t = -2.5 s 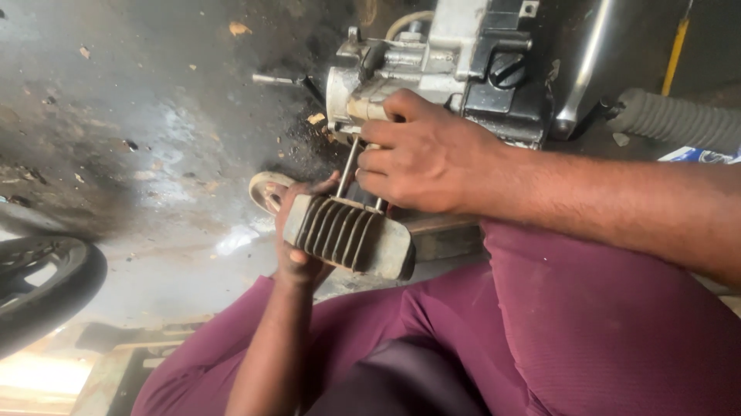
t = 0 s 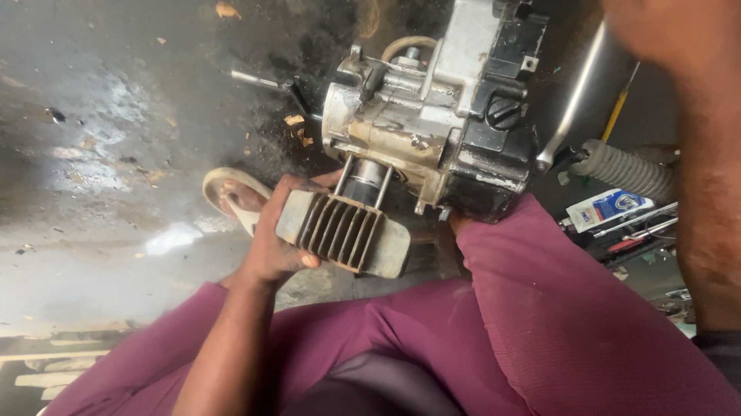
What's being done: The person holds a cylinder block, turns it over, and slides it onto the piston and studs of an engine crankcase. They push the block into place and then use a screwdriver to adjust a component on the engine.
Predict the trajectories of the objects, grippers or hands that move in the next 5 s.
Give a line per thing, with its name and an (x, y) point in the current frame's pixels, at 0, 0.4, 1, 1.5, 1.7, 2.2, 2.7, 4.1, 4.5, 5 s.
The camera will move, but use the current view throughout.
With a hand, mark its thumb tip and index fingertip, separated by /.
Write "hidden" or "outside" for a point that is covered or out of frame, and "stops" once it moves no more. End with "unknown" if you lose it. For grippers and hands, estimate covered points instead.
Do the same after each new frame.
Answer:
finned cylinder block: (343, 233) (344, 233) (345, 236) (353, 234) (351, 232) (361, 233) stops
chrome kick-start lever: hidden (580, 90) (613, 69) stops
left hand: (320, 264)/(323, 194) (319, 261)/(324, 193) (315, 257)/(323, 187) (326, 263)/(330, 193) (328, 261)/(330, 194) (339, 263)/(331, 192) (348, 263)/(335, 193) (353, 264)/(341, 189) (352, 261)/(340, 189) (348, 264)/(338, 177)

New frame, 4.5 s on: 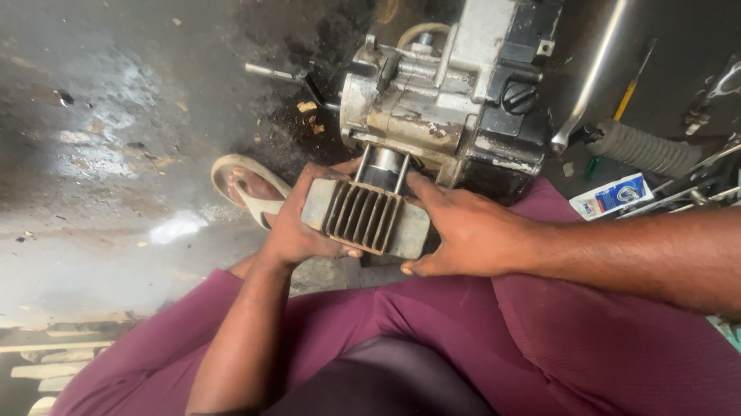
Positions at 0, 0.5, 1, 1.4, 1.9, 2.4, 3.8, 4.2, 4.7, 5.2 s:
finned cylinder block: (366, 218) (364, 219) (363, 228) (368, 218) (357, 257) (359, 286) (384, 378) hidden hidden outside
left hand: (357, 252)/(344, 182) (354, 254)/(342, 169) (310, 213)/(337, 189) (255, 168)/(331, 169) (307, 196)/(314, 210) (333, 166)/(357, 191) (369, 184)/(387, 189) (365, 171)/(385, 175) (367, 157)/(385, 160) (356, 144)/(372, 149)
right hand: (410, 273)/(415, 167) (415, 274)/(418, 173) (413, 276)/(423, 217) (416, 275)/(429, 210) (409, 314)/(418, 238) (412, 320)/(421, 258) (443, 324)/(448, 262) (717, 385)/(734, 275) outside outside

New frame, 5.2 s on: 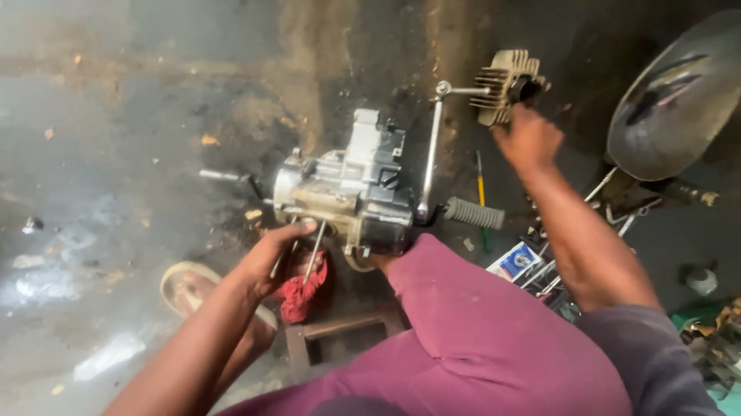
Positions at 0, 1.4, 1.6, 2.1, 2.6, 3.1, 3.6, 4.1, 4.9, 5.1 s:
finned cylinder block: (507, 88) (507, 88) (507, 88) (507, 88) (507, 88) (507, 88) (507, 88) (507, 88) (507, 88) (480, 146)
engine crankcase with piston and studs: (347, 187) (340, 114) (343, 118) (343, 121) (346, 119) (349, 120) (354, 127) (336, 111) (320, 151) (320, 151)
chrome kick-start lever: (433, 141) (434, 118) (434, 115) (428, 120) (429, 118) (428, 116) (439, 124) (422, 117) stops
left hand: (307, 223)/(318, 234) (295, 167)/(293, 164) (296, 169)/(295, 167) (297, 171)/(295, 172) (300, 168)/(290, 169) (293, 176)/(290, 179) (297, 188)/(293, 185) (294, 182)/(295, 173) (257, 222)/(258, 243) (295, 262)/(294, 278)
right hand: (494, 124)/(517, 109) (435, 83)/(447, 78) (431, 89)/(443, 92) (425, 95)/(427, 94) (428, 85)/(429, 79) (428, 92)/(430, 88) (450, 94)/(461, 92) unknown

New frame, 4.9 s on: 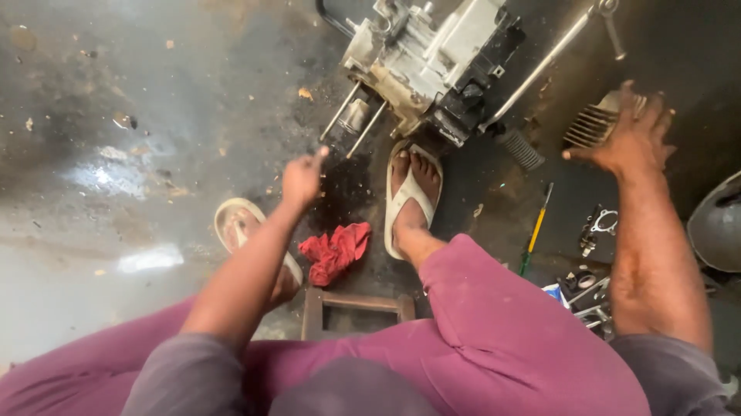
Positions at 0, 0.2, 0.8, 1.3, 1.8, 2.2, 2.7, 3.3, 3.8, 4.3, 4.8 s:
finned cylinder block: (600, 125) (585, 138) (409, 261) (297, 266) (287, 230) (287, 224) (286, 218) (292, 211) (290, 216) (295, 213) (298, 211)
left hand: (326, 149)/(320, 170) (350, 197)/(343, 214) (401, 293)/(396, 218) (284, 288)/(309, 262) (278, 243)/(286, 209) (287, 235)/(279, 199) (284, 224)/(275, 197) (284, 219)/(281, 193) (279, 227)/(277, 195) (289, 226)/(281, 192) (290, 217)/(285, 190)
right hand: (571, 154)/(646, 86) (567, 175)/(596, 116) (433, 294)/(412, 226) (354, 276)/(327, 227) (359, 232)/(340, 239) (365, 216)/(348, 214) (373, 213)/(355, 207) (375, 210)/(357, 204) (381, 212)/(363, 205) (380, 212)/(361, 206) (365, 203)/(359, 188)

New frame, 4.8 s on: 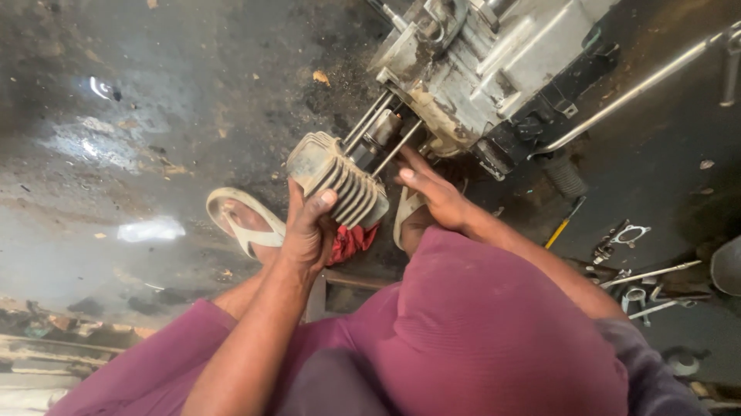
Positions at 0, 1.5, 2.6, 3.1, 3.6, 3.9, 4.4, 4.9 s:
finned cylinder block: (337, 181) (337, 191) (334, 187) (351, 184) stops
left hand: (330, 193)/(320, 152) (331, 206)/(319, 155) (327, 186)/(317, 151) (317, 192)/(318, 153) (331, 193)/(324, 150) (359, 207)/(329, 153) (357, 198)/(324, 159) (356, 200)/(322, 160)
right hand: (405, 172)/(396, 151) (405, 148)/(382, 138) (383, 163)/(377, 146) (392, 146)/(364, 109) (402, 156)/(374, 111) (401, 156)/(382, 111) (393, 163)/(378, 117) (398, 165)/(384, 120)

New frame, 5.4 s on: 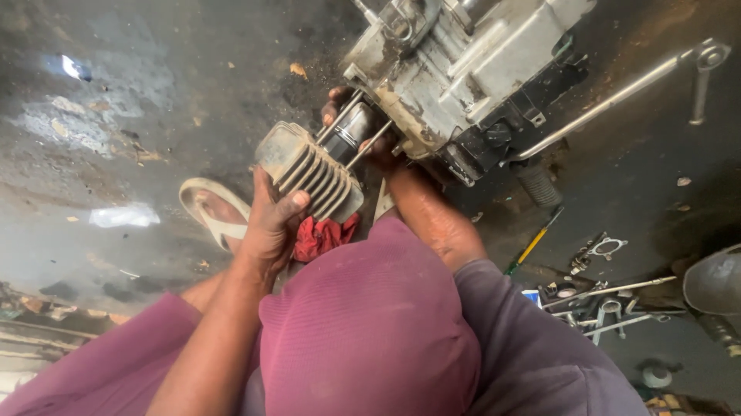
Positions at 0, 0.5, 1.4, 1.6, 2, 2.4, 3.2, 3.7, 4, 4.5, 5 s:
finned cylinder block: (308, 173) (309, 171) (312, 175) (314, 176) (316, 176) (313, 174) (307, 170) (321, 174) (323, 172) stops
left hand: (307, 195)/(288, 147) (309, 192)/(283, 149) (312, 193)/(292, 151) (312, 196)/(291, 152) (315, 196)/(289, 152) (311, 196)/(288, 155) (285, 193)/(265, 141) (298, 192)/(333, 131) (297, 191)/(336, 119) (294, 196)/(331, 115) (303, 202)/(353, 123)
right hand: (362, 151)/(334, 97) (366, 134)/(354, 76) (361, 161)/(341, 108) (368, 153)/(347, 104) (371, 149)/(360, 148) (364, 152)/(374, 121) (358, 150)/(381, 121) (368, 157)/(378, 129) (366, 161)/(376, 127) (366, 161)/(373, 128) (367, 165)/(367, 133)

